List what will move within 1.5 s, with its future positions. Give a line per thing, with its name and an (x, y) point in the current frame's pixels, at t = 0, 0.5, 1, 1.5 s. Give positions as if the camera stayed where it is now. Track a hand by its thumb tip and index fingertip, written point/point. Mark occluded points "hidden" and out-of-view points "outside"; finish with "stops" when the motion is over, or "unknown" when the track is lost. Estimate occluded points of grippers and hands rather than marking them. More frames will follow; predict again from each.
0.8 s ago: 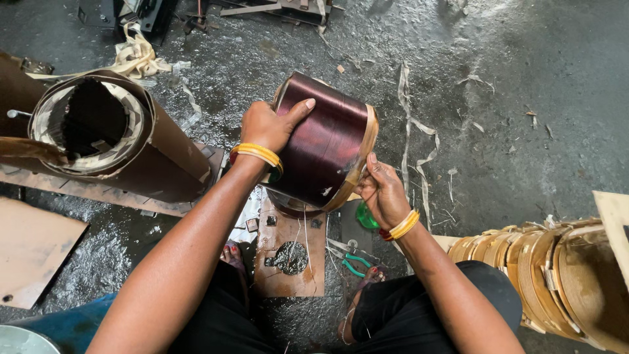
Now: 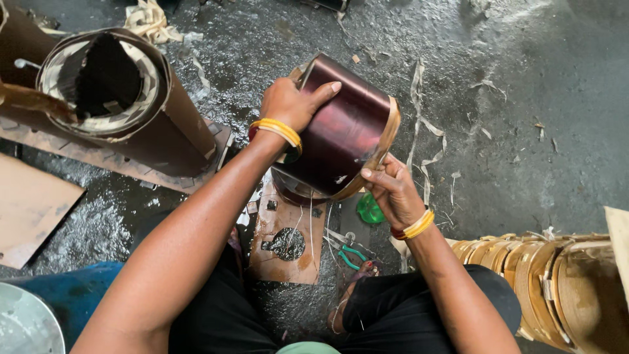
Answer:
left hand: (338, 89)/(313, 96) (340, 86)/(323, 79) (339, 86)/(318, 82) (339, 86)/(317, 75)
right hand: (364, 171)/(363, 154) (366, 182)/(361, 150) (375, 156)/(377, 133) (377, 152)/(378, 136)

